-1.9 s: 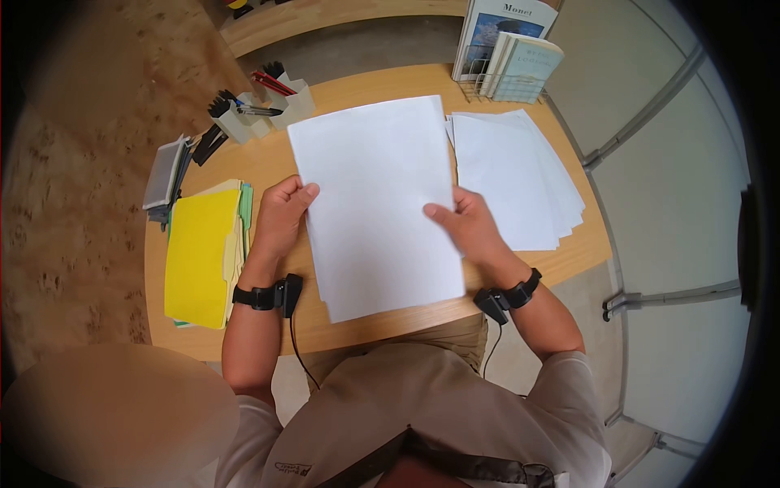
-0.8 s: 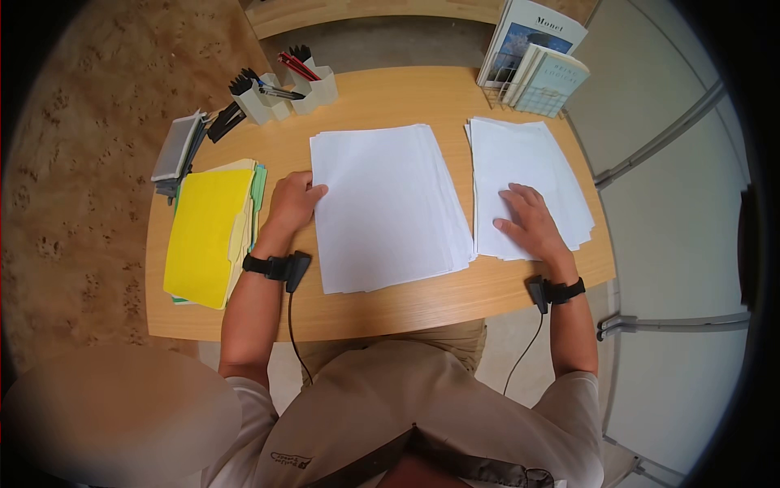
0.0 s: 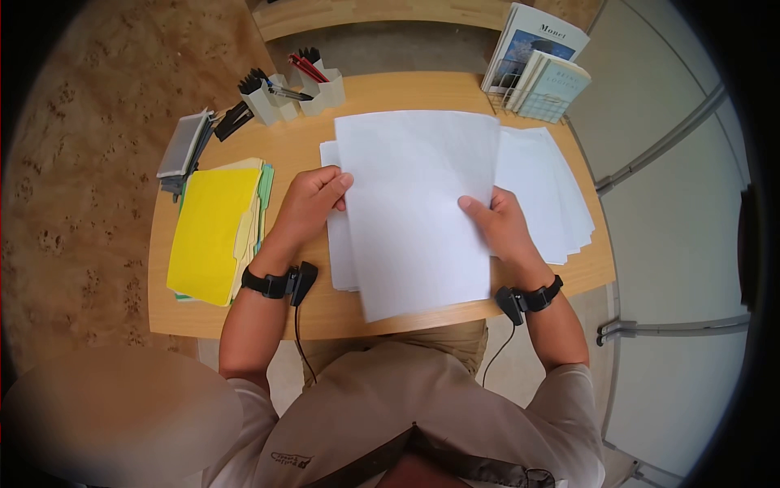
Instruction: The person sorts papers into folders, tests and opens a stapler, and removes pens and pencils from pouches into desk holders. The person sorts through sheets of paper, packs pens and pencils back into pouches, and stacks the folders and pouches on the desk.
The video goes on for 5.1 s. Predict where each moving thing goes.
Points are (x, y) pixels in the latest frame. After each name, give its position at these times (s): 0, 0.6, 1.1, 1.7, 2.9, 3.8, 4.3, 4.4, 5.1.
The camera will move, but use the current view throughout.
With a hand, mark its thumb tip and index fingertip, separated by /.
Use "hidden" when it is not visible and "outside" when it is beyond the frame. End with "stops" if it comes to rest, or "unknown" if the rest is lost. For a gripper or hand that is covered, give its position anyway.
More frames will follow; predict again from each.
white paper sheet: (419, 210) (522, 192) (522, 191) (522, 191) hidden hidden hidden hidden hidden
white paper sheet with small writing: hidden (384, 207) (384, 207) (384, 207) (496, 193) (539, 189) stops
white paper sheet with pencil scribbles: hidden hidden hidden hidden (382, 209) (387, 204) (383, 182) (396, 197) (437, 205)
left hand: (348, 177)/(351, 194) (336, 183)/(318, 192) (326, 185)/(315, 194) (323, 184)/(317, 189) (333, 190)/(332, 193) (342, 193)/(330, 201) (328, 172)/(330, 185) (339, 177)/(339, 190) (353, 225)/(369, 224)
right hand: (463, 200)/(456, 195) (547, 189)/(551, 181) (526, 199)/(535, 183) (435, 232)/(431, 202) (532, 175)/(525, 173) (451, 242)/(450, 218) (463, 203)/(456, 194) (459, 204)/(451, 195) (518, 212)/(504, 203)

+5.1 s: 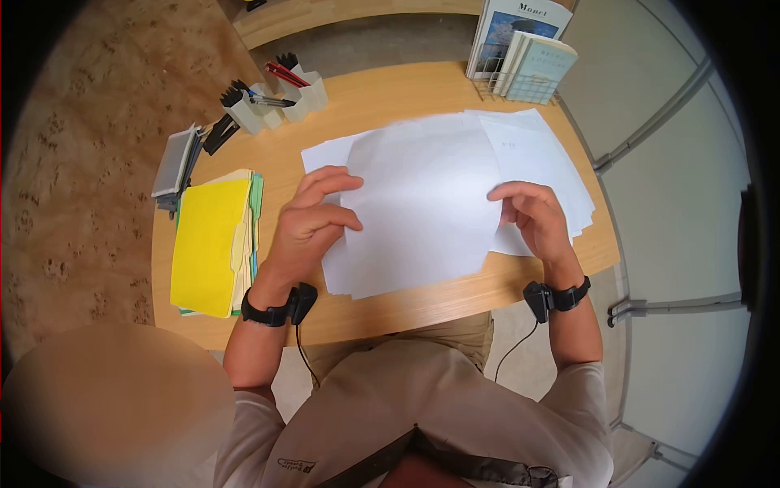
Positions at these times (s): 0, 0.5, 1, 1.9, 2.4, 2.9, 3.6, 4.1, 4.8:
white paper sheet with small writing: (531, 165) (531, 165) (531, 165) (531, 165) (537, 167) (553, 145) (548, 177) hidden hidden
white paper sheet with pencil scribbles: (422, 201) (506, 185) (520, 184) (415, 148) (401, 148) (402, 143) (451, 166) (524, 164) (526, 178)
left hand: (339, 229)/(354, 227) (343, 224)/(347, 213) (349, 219)/(347, 205) (372, 152)/(380, 149) (359, 157)/(366, 151) (352, 157)/(362, 148) (403, 173)/(415, 170) (402, 197)/(404, 197) (316, 174)/(296, 150)
right hand: (507, 201)/(492, 193) (544, 188)/(542, 178) (555, 191)/(552, 180) (512, 262)/(518, 203) (537, 217)/(537, 220) (604, 205)/(594, 200) (603, 215)/(616, 211) (569, 200)/(575, 181) (431, 242)/(428, 201)

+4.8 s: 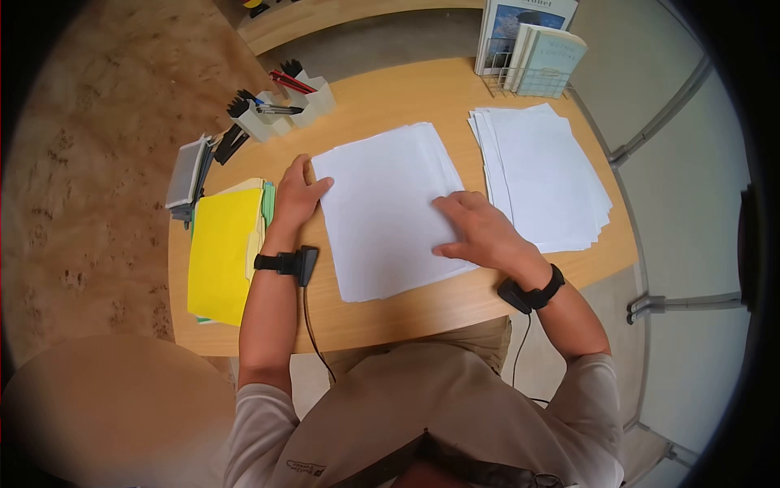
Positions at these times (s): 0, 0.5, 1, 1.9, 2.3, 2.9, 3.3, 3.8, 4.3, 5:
white paper sheet: (383, 211) (383, 211) (380, 198) (488, 156) (453, 168) (470, 184) (541, 191) (550, 190) stops
white paper sheet: hidden hidden hidden (352, 174) (352, 174) (352, 174) (352, 174) (382, 209) (376, 217) (453, 166)
left hand: (327, 181)/(306, 157) (323, 170)/(311, 159) (320, 174)/(318, 180) (350, 186)/(357, 187) (395, 200)/(398, 192) (382, 212)/(380, 218) (331, 198)/(311, 183) (325, 190)/(317, 188) (317, 183)/(314, 190) (307, 179)/(304, 195)
right hand: (444, 247)/(440, 205) (442, 253)/(438, 202) (437, 248)/(441, 184) (535, 163)/(527, 166) (507, 180)/(501, 178) (508, 187)/(504, 181) (578, 186)/(577, 176) (545, 215)/(555, 191) (486, 213)/(488, 196) (510, 160)/(501, 168)

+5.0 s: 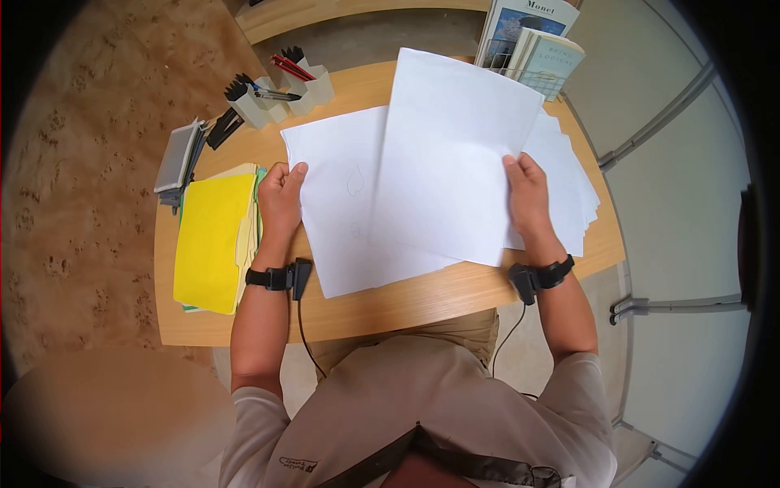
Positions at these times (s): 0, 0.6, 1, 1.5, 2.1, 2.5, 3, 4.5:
white paper sheet: (451, 159) (532, 180) (527, 178) (527, 178) hidden hidden hidden hidden
white paper sheet with pencil scribbles: (349, 203) (364, 202) (357, 188) (467, 207) (499, 192) (539, 184) (542, 183) hidden
white paper sheet: hidden hidden hidden (402, 195) (402, 195) (402, 195) (402, 200) (529, 176)
left hand: (304, 164)/(300, 181) (307, 170)/(309, 174) (301, 166)/(302, 167) (376, 226)/(387, 221) (387, 246)/(392, 231) (361, 219)/(352, 206) (339, 194)/(329, 200) (340, 193)/(328, 199)
right hand: (506, 156)/(497, 163) (571, 167)/(569, 168) (535, 194)/(542, 183) (528, 165)/(501, 167) (539, 179)/(544, 153) (570, 197)/(577, 175) (451, 240)/(446, 213) (571, 176)/(567, 180)

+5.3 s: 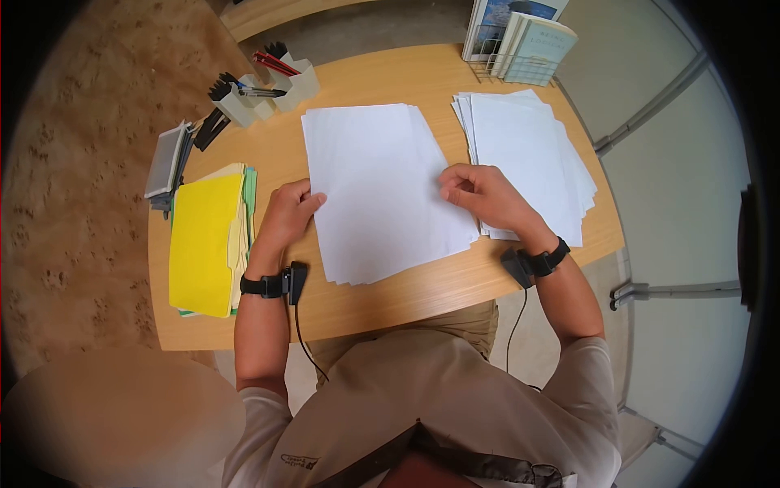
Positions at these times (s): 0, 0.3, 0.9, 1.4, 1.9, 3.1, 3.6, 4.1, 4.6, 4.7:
white paper sheet: (372, 189) (368, 193) (369, 183) (397, 187) (526, 166) (529, 162) hidden hidden hidden hidden
white paper sheet: hidden hidden (399, 234) (399, 234) (399, 234) (402, 179) (510, 166) (526, 157) stops
left hand: (324, 197)/(316, 203) (314, 188)/(311, 197) (270, 185)/(276, 173) (317, 186)/(326, 174) (324, 192)/(309, 183) (325, 204)/(332, 202) (324, 194)/(315, 180) (333, 186)/(316, 166) (335, 182)/(325, 183) (333, 178)/(324, 181)
right hand: (446, 194)/(445, 190) (436, 210)/(439, 199) (486, 132)/(441, 160) (460, 169)/(455, 154) (567, 167)/(574, 147) (478, 174)/(457, 161) (551, 166)/(557, 146) (480, 206)/(478, 179) (440, 219)/(434, 186) (438, 218)/(433, 184)

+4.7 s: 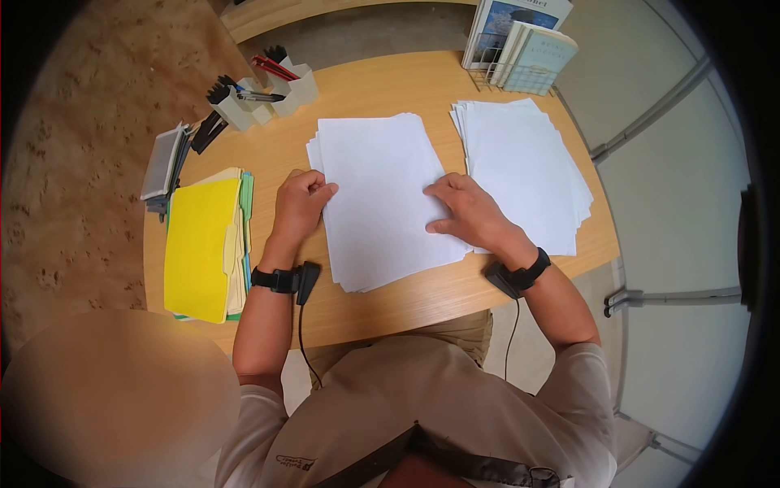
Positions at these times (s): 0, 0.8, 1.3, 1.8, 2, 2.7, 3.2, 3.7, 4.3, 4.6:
white paper sheet: (384, 199) (410, 171) (520, 177) (521, 175) (521, 175) (521, 175) (521, 175) hidden hidden hidden
white paper sheet: hidden hidden (386, 200) (386, 200) (386, 200) (374, 198) (366, 173) (469, 168) (521, 175) (521, 175)
left hand: (331, 185)/(322, 188) (320, 177)/(322, 182) (329, 193)/(312, 171) (331, 205)/(316, 181) (333, 199)/(316, 178) (327, 196)/(316, 180) (315, 177)/(322, 178) (314, 176)/(317, 181) (332, 195)/(308, 176) (329, 193)/(307, 183)
right hand: (436, 228)/(431, 193) (464, 161)/(475, 179) (552, 173)/(554, 174) (436, 230)/(431, 181) (433, 230)/(429, 179) (430, 189)/(436, 150) (427, 177)/(439, 149) (505, 152)/(497, 146) (488, 187)/(487, 175) (422, 195)/(426, 160)

